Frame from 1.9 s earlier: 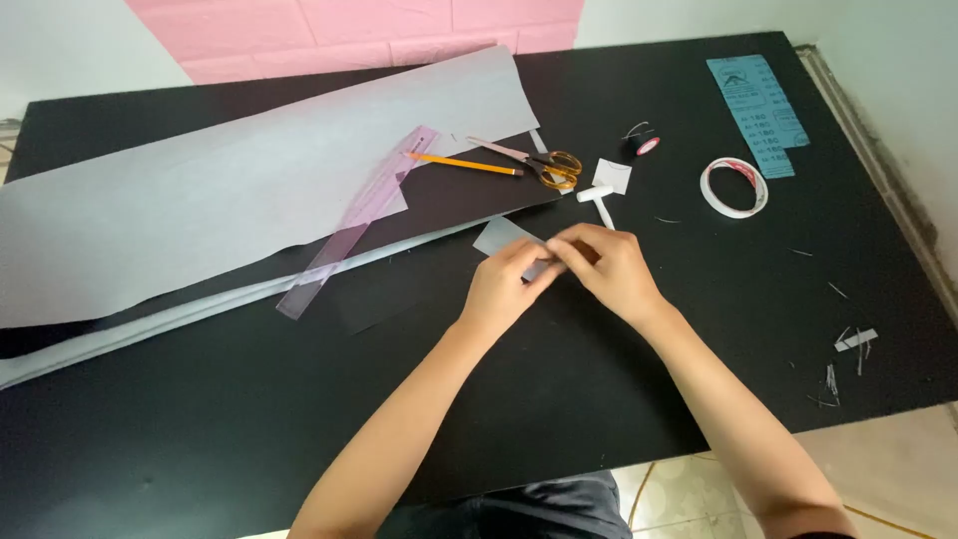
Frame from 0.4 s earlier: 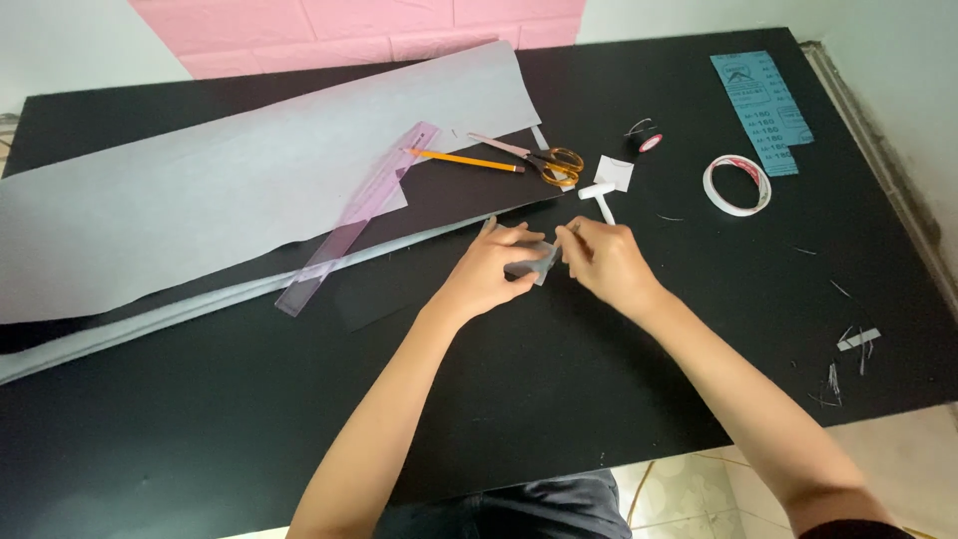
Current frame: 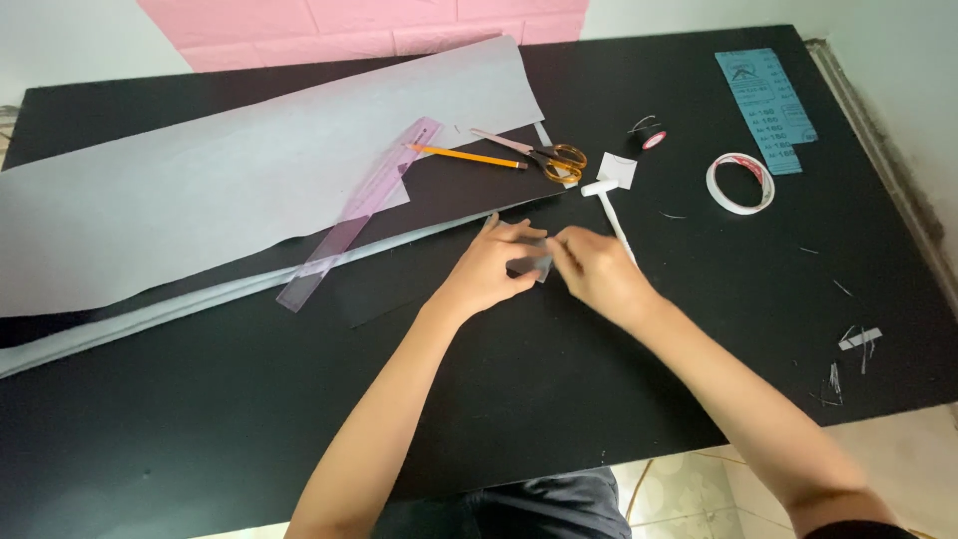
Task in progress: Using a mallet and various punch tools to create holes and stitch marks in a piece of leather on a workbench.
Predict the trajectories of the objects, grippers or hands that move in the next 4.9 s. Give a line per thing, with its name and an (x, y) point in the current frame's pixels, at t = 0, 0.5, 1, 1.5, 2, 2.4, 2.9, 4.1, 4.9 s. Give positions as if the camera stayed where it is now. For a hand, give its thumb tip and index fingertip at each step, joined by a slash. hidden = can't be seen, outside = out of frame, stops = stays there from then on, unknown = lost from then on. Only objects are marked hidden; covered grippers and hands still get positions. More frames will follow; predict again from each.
metal punch tool: (557, 245) (554, 245) (568, 242) (572, 232) (577, 248) (572, 266) (582, 268) (565, 236) (565, 230)
light grey leather rectangle: (528, 252) (529, 252) (528, 252) (528, 253) (530, 252) (529, 253) (529, 252) (528, 251) (508, 227)
left hand: (538, 276)/(552, 254) (539, 276)/(551, 255) (538, 277)/(548, 257) (537, 277)/(549, 255) (540, 278)/(549, 255) (540, 278)/(549, 257) (540, 279)/(550, 257) (540, 278)/(548, 257) (556, 253)/(561, 248)
right hand: (555, 244)/(557, 254) (558, 237)/(567, 257) (569, 214)/(570, 244) (581, 204)/(570, 234) (575, 230)/(582, 252) (572, 255)/(585, 266) (568, 254)/(584, 273) (553, 226)/(574, 254) (549, 234)/(568, 248)

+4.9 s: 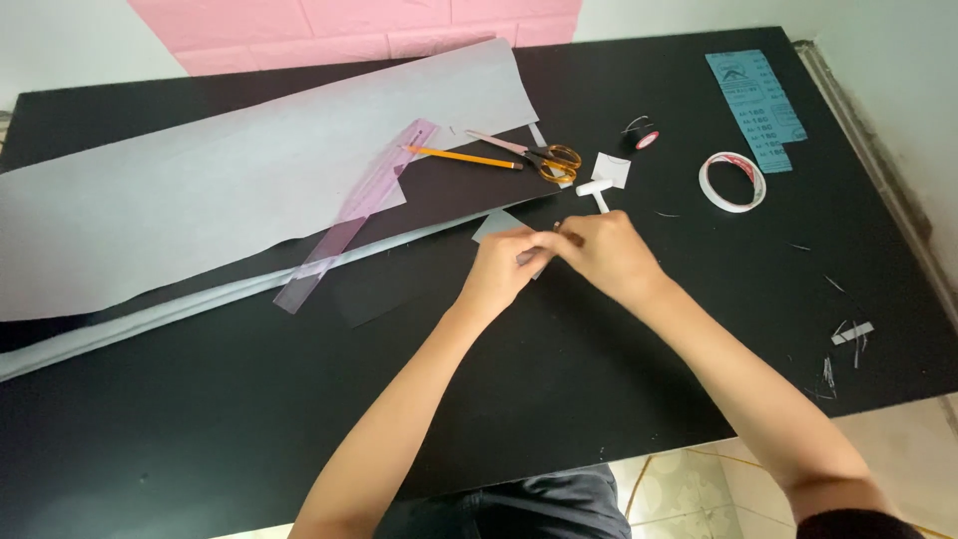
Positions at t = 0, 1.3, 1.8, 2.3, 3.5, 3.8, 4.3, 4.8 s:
white mallet: (602, 204) (611, 215) (628, 205) (657, 224) (623, 228) (618, 227) (627, 224) (617, 245)
right hand: (544, 234)/(563, 248) (600, 237)/(625, 224) (649, 226)/(635, 230) (657, 248)/(651, 242) (632, 262)/(636, 265) (637, 258)/(633, 264) (638, 264)/(635, 271) (631, 276)/(634, 279)

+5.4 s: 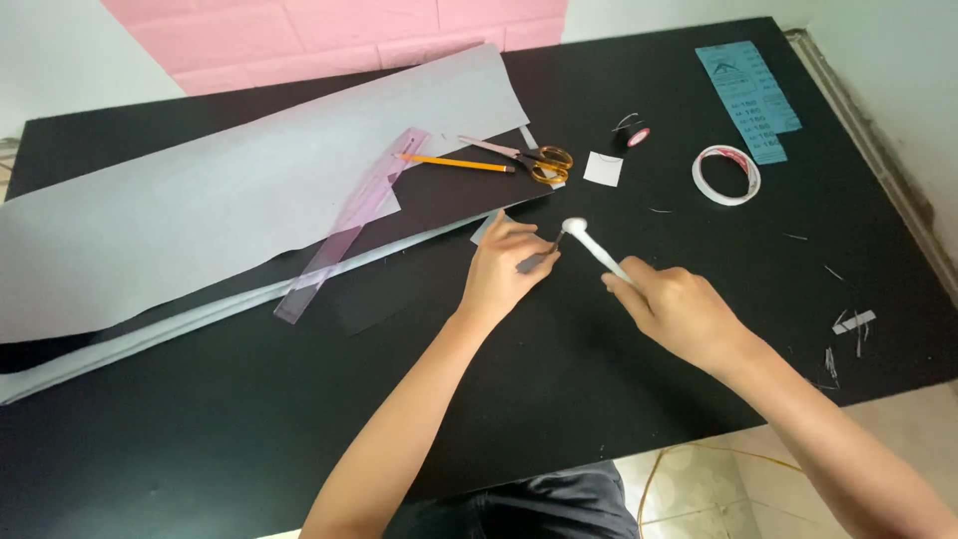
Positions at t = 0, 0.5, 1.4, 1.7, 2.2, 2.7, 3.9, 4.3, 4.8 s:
white mallet: (599, 252) (706, 219) (628, 217) (596, 256) (567, 230) (559, 230) (631, 237) (622, 235) (605, 242)
light grey leather rectangle: (484, 231) (484, 231) (484, 231) (484, 231) (513, 224) (523, 232) (535, 229) stops
left hand: (558, 256)/(554, 251) (557, 255)/(552, 250) (557, 256)/(553, 253) (557, 258)/(553, 255) (564, 268)/(557, 261) (542, 270)/(548, 264) (562, 269)/(561, 263) stops
right hand: (617, 279)/(621, 292) (682, 247)/(657, 260) (628, 258)/(641, 266) (617, 287)/(620, 294) (556, 270)/(561, 251) (548, 253)/(553, 267) (649, 264)/(644, 255) (637, 265)/(633, 255) (625, 269)/(622, 265)

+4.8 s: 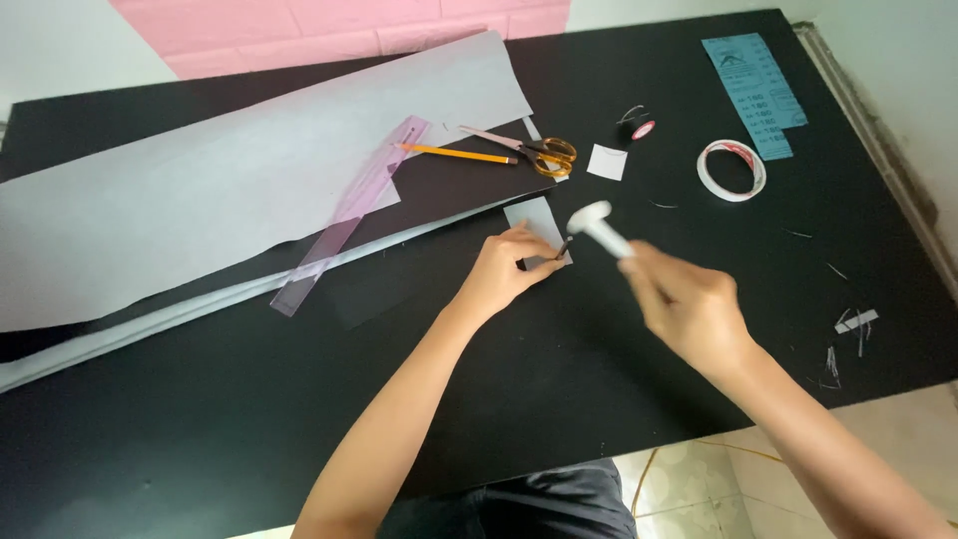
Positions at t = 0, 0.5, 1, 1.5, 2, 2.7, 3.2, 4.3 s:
white mallet: (611, 238) (602, 245) (632, 229) (612, 239) (600, 245) (599, 250) (617, 213) (615, 211)
left hand: (569, 264)/(567, 255) (567, 263)/(565, 255) (567, 263)/(563, 255) (569, 263)/(565, 255) (568, 264)/(564, 255) (567, 262)/(563, 256) (566, 264)/(563, 258) (546, 265)/(556, 253)
right hand: (630, 266)/(627, 262) (619, 268)/(613, 261) (647, 262)/(645, 246) (630, 274)/(629, 262) (616, 272)/(611, 265) (614, 276)/(611, 275) (627, 232)/(639, 214) (564, 243)/(563, 254)

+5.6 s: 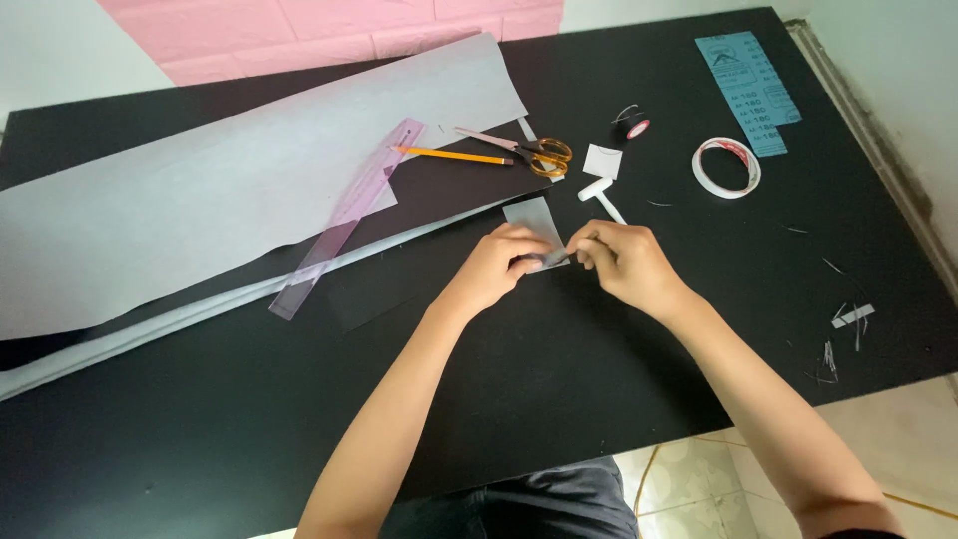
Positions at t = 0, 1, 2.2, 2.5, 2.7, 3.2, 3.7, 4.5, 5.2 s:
metal punch tool: (564, 255) (554, 258) (579, 242) (579, 241) (580, 242) (578, 238) (560, 243) (557, 241) (572, 235)
right hand: (578, 240)/(573, 253) (545, 260)/(550, 264) (562, 244)/(566, 250) (561, 246)/(564, 251) (559, 247)/(563, 251) (558, 242)/(563, 249) (542, 247)/(549, 254) (546, 243)/(559, 256) (560, 237)/(571, 253)

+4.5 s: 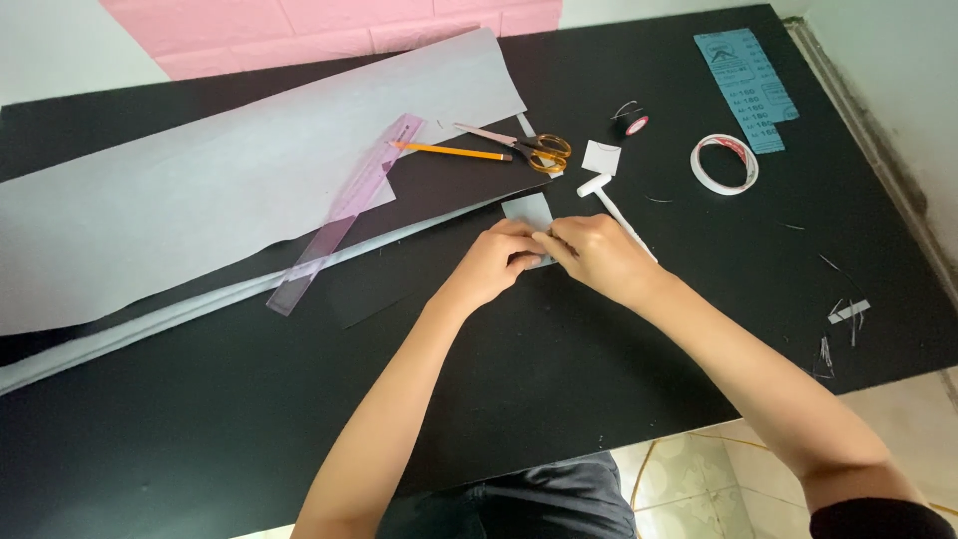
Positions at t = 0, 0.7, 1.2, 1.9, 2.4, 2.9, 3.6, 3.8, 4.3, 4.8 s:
white mallet: (615, 211) (615, 211) (615, 211) (651, 194) (611, 244) (620, 237) (634, 231) (608, 240) (603, 253) (625, 234)
small dark leather piece: (522, 256) (532, 256) (535, 253) (538, 261) stops
left hand: (544, 262)/(550, 254) (542, 260)/(553, 251) (571, 253)/(573, 232) (572, 254)/(569, 253) stops
right hand: (545, 239)/(558, 252) (560, 233)/(571, 249) (557, 237)/(569, 250) (654, 221)/(645, 216) (622, 267)/(617, 260) (632, 259)/(629, 246) (639, 261)/(630, 258) (626, 267)/(622, 270) (619, 275)/(617, 280) (633, 271)/(629, 274)

